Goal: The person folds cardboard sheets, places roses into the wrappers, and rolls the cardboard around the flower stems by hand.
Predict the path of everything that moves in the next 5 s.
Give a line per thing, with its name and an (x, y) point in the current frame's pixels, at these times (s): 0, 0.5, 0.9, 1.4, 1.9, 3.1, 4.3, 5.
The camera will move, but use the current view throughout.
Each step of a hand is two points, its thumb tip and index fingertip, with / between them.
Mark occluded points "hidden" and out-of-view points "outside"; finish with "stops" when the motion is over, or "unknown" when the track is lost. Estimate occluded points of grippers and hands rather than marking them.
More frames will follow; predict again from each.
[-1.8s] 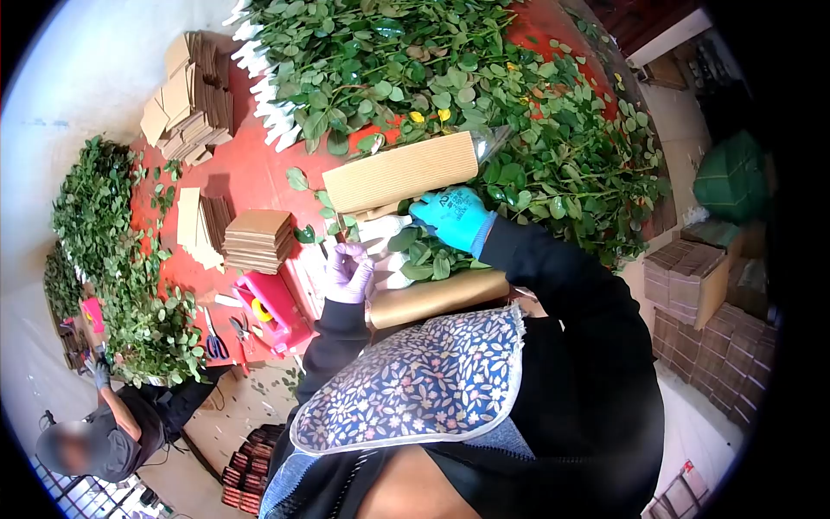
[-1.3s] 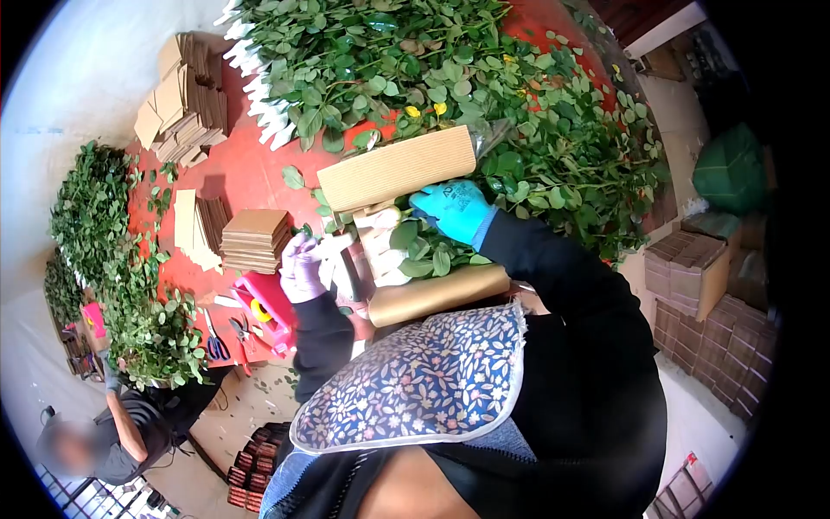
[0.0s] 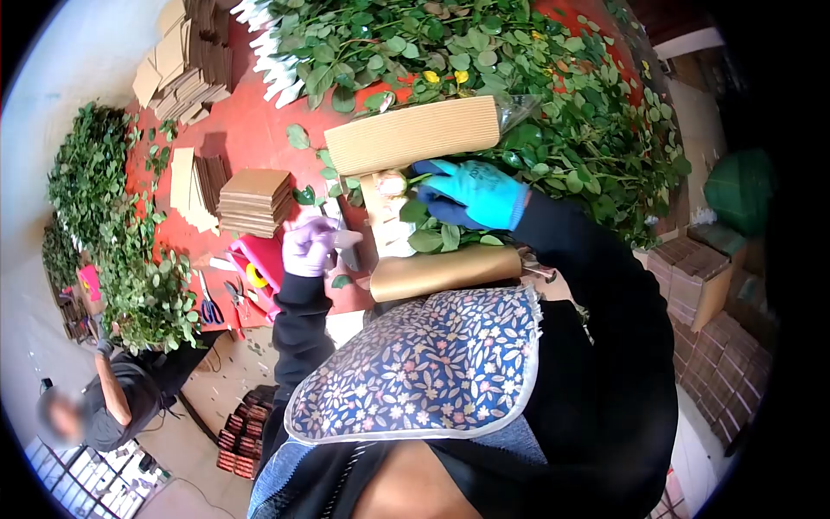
bunch of pale pink roses: (438, 218) (438, 215) (437, 211) (444, 195) (454, 191) (445, 202) (444, 208) (437, 207)
white rosebud sleeve: (397, 249) (397, 249) (397, 249) (396, 251) (338, 306) hidden hidden hidden
left hand: (329, 232)/(331, 237) (376, 231)/(376, 241) (336, 249)/(338, 259) (388, 253)/(381, 255) (322, 318)/(317, 327) (387, 267)/(406, 259) (396, 236)/(399, 215) (387, 235)/(397, 222)
right hand: (438, 214)/(433, 198) (451, 217)/(449, 209) (447, 218)/(442, 207) (427, 246)/(436, 240) (432, 246)/(442, 241) (430, 222)/(428, 217) (433, 215)/(432, 209) (413, 198)/(424, 190)

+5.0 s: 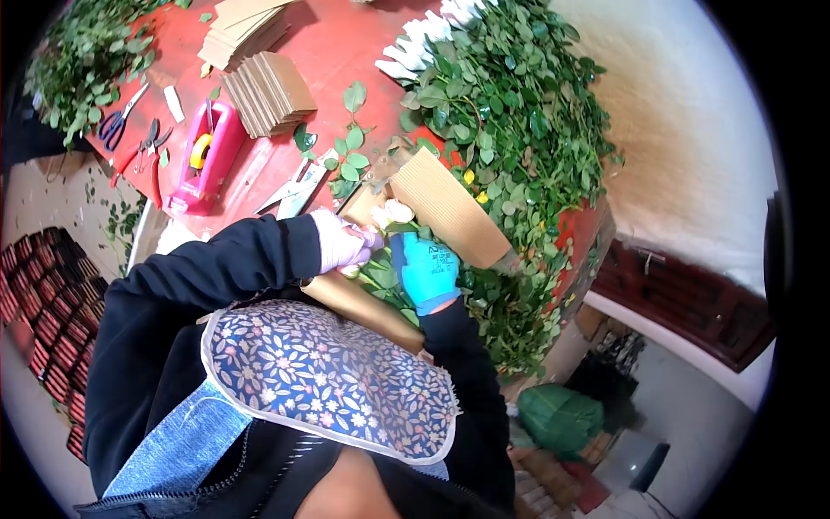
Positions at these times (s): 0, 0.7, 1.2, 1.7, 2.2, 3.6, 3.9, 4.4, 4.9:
corrugated cardboard sheet: (449, 208) (449, 208) (449, 208) (449, 208) (449, 208) (414, 223) (424, 234) (388, 247) (380, 242)
bunch of pale pink roses: (393, 259) (392, 256) (397, 260) (410, 269) (413, 277) (478, 308) stops
left hand: (362, 250)/(374, 247) (376, 249)/(383, 240) (356, 259)/(382, 247) (341, 213)/(363, 216) (368, 261)/(400, 229) (342, 184)/(358, 175) (369, 264)/(384, 254) (366, 271)/(373, 261) (303, 86)/(274, 53)
right hand: (399, 242)/(407, 245) (402, 253)/(404, 244) (409, 241)/(414, 218) (406, 238)/(410, 216) (405, 235)/(409, 215) (473, 237)/(471, 237) (491, 254)/(489, 254) (390, 247)/(397, 220) (391, 251)/(398, 221)

